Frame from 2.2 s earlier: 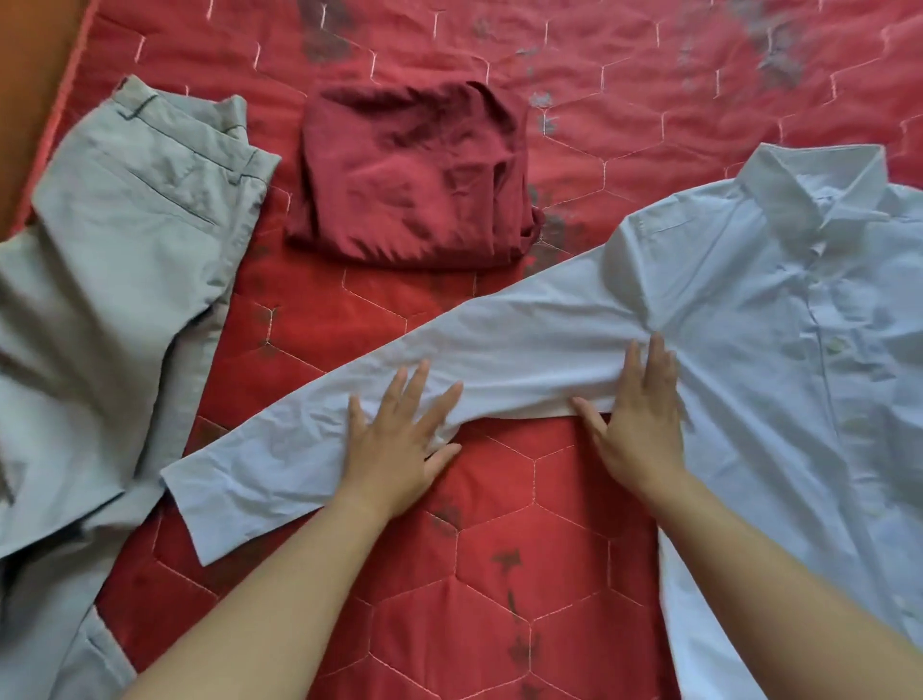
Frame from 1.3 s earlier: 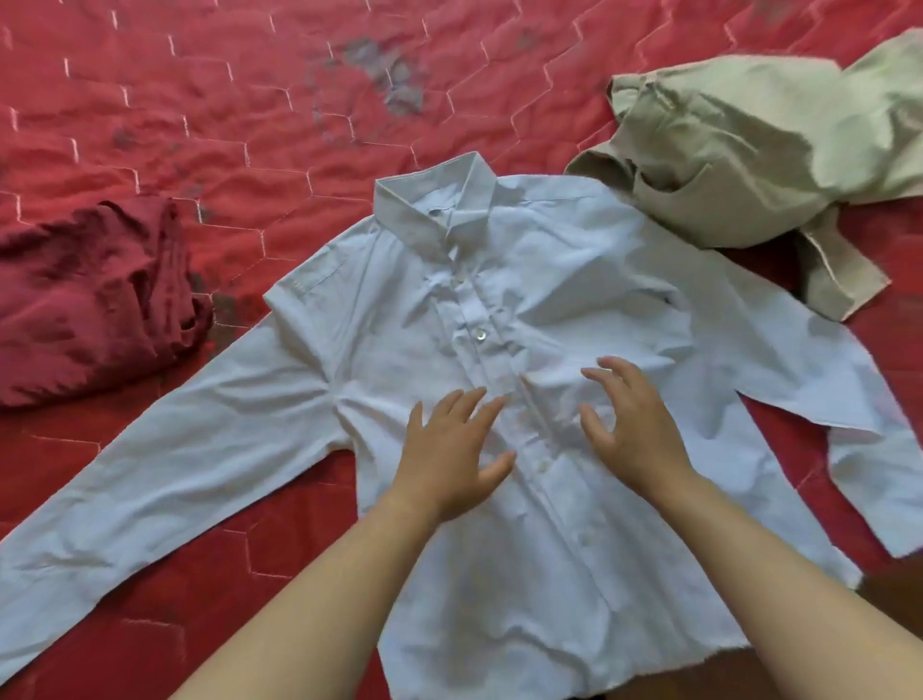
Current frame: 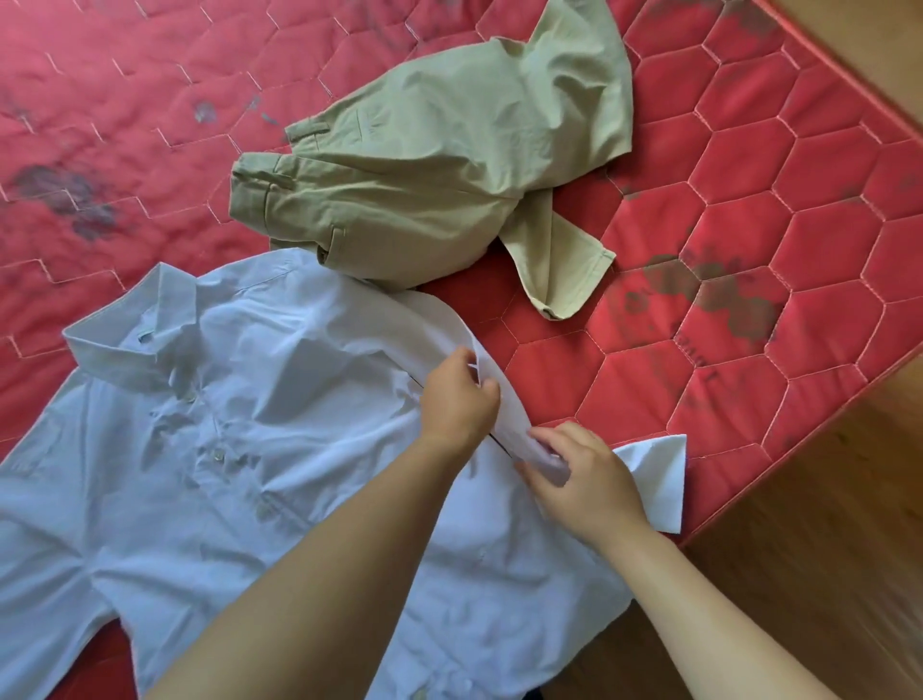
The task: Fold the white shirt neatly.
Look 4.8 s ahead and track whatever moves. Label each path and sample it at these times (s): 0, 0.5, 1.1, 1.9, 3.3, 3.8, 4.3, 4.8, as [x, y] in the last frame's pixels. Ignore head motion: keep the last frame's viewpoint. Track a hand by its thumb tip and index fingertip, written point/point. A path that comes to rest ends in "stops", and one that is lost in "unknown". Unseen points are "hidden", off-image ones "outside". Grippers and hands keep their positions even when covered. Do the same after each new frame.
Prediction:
white long-sleeved shirt: [296, 476] [261, 526] [131, 574] [54, 583] outside outside outside outside
left hand: [483, 372]/[478, 364] [82, 502]/[100, 470] outside outside outside outside outside outside
right hand: [520, 459]/[522, 435] [324, 407]/[330, 376] [71, 532]/[89, 475] outside/[25, 534] outside outside outside outside

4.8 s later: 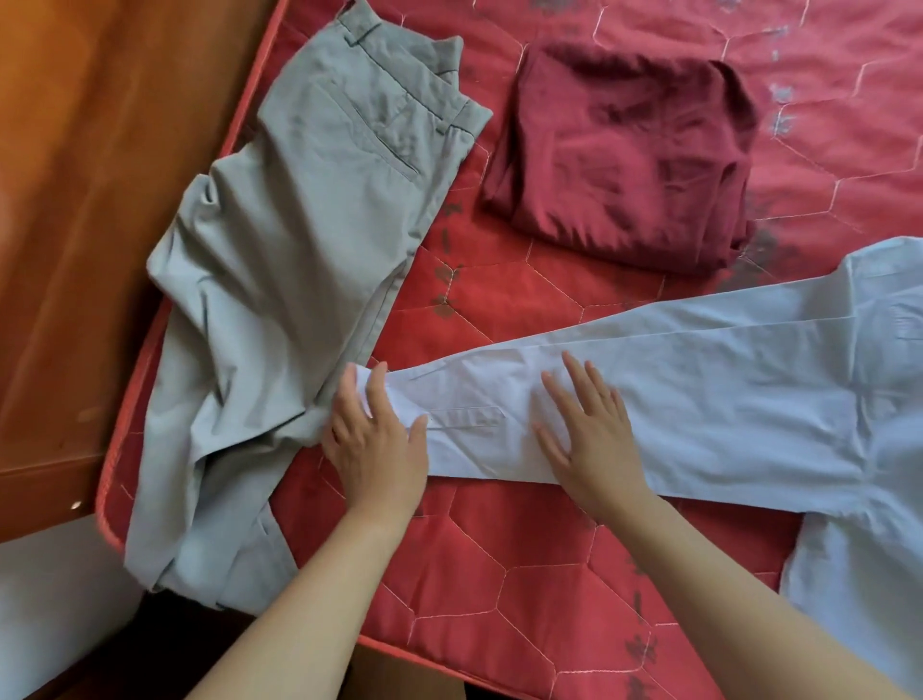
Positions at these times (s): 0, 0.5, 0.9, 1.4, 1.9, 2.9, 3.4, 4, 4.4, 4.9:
white long-sleeved shirt: [822, 419] outside [922, 466] outside outside outside outside outside outside outside
left hand: [420, 419]/[376, 370] [673, 392]/[671, 339] [828, 332]/[809, 312] [843, 276]/[804, 253] [904, 235]/[891, 210] [907, 552]/[883, 523] [894, 640]/[884, 611] outside outside outside
right hand: [539, 424]/[545, 374] [775, 403]/[792, 355] outside outside outside outside outside outside outside outside

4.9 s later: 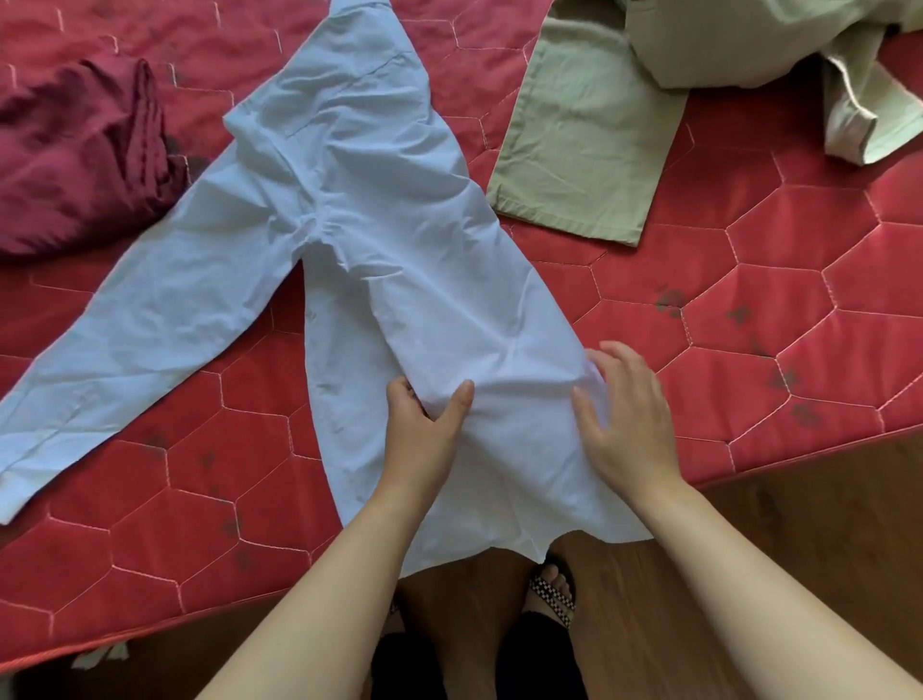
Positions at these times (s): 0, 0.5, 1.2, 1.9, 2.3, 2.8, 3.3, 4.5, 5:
white long-sleeved shirt: [433, 289] [409, 303] [386, 329] [396, 365] [404, 345] [427, 340] [452, 361] [431, 366] [434, 346]
left hand: [464, 382]/[436, 374] [412, 400]/[419, 415] [411, 523]/[391, 475] [317, 388]/[303, 367] [376, 327]/[362, 277] [368, 327]/[354, 292] [373, 423]/[357, 380] [371, 425]/[368, 436] [255, 394]/[248, 385]
right hand: [578, 386]/[586, 357] [493, 410]/[498, 357] [449, 429]/[458, 383] [401, 404]/[402, 348] [408, 355]/[407, 303] [480, 315]/[483, 274] [549, 341]/[571, 310] [440, 416]/[435, 365] [296, 379]/[278, 338]

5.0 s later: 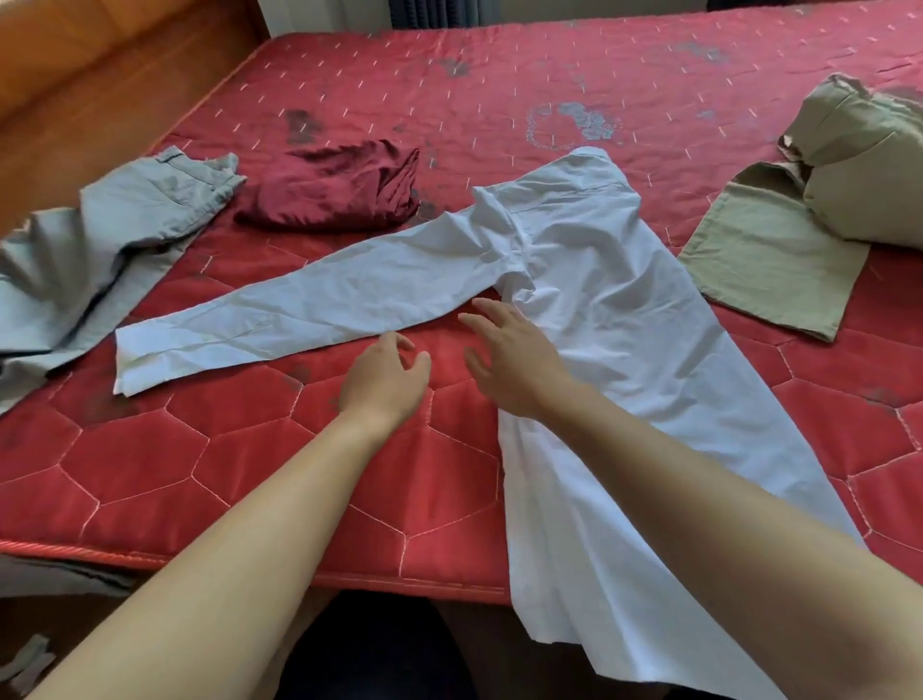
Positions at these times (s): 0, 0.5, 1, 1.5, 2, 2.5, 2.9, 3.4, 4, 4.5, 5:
white long-sleeved shirt: [613, 354] [536, 310] [504, 304] [552, 319] [599, 357] [580, 374] [589, 382] [601, 387] [613, 393] [596, 388] [587, 391]
left hand: [423, 347]/[412, 345] [224, 350]/[227, 356] [173, 357]/[107, 346] [302, 301]/[284, 244] [597, 420]/[666, 396] [524, 386]/[529, 357] [548, 342]/[509, 290] [579, 390]/[560, 338] [581, 405]/[560, 357] [558, 432]/[521, 369] [535, 458]/[522, 381]
right hand: [467, 345]/[462, 309] [301, 376]/[306, 342] [296, 378]/[303, 343] [446, 358]/[450, 322] [739, 379]/[737, 346] [629, 329]/[620, 344] [691, 383]/[677, 359] [670, 378]/[667, 342] [713, 444]/[724, 399] [662, 458]/[654, 410] [681, 469]/[679, 425]

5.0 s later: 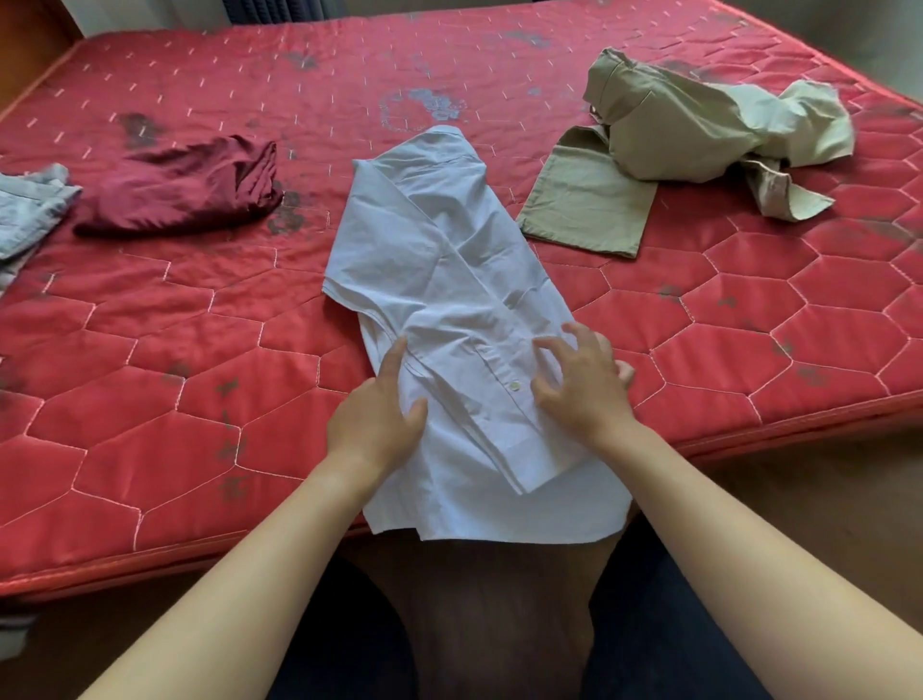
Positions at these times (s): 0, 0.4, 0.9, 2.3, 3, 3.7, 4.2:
white long-sleeved shirt: [461, 332] [463, 332] [467, 320] [425, 191] [430, 211] [430, 213] [441, 153]
left hand: [420, 390]/[397, 328] [423, 414]/[416, 349] [440, 399]/[436, 364] [383, 228]/[351, 216] [425, 275]/[431, 261] [409, 323]/[411, 324] [390, 192]/[395, 202]
right hand: [539, 373]/[533, 340] [544, 402]/[553, 342] [563, 375]/[563, 316] [497, 187]/[494, 181] [495, 265]/[482, 250] [532, 303]/[511, 300] [539, 170]/[523, 177]

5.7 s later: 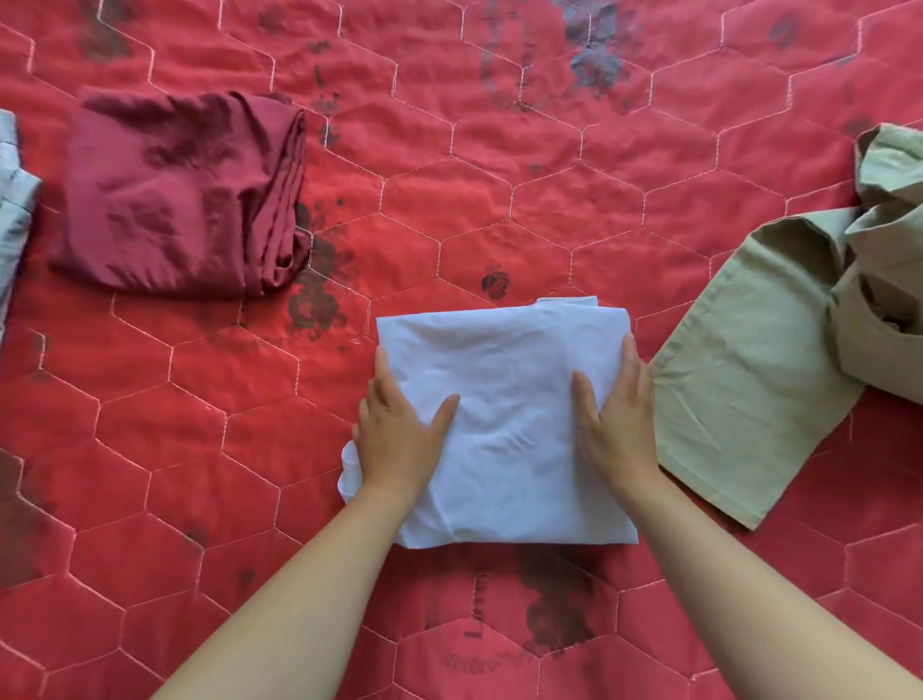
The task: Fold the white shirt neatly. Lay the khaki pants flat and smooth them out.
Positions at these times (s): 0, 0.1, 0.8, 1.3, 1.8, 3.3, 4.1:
white long-sleeved shirt: [502, 423] [504, 428] [483, 497] [240, 469] outside [212, 236] [256, 290]
left hand: [456, 394]/[375, 345] [460, 401]/[382, 349] [419, 441]/[374, 406] [229, 398]/[173, 351] outside [261, 265]/[267, 229] [618, 459]/[601, 372]
right hand: [579, 374]/[629, 333] [582, 374]/[629, 334] [555, 416]/[581, 373] [402, 364]/[437, 309] [115, 126]/[166, 75] [292, 244]/[320, 211] [702, 477]/[740, 434]

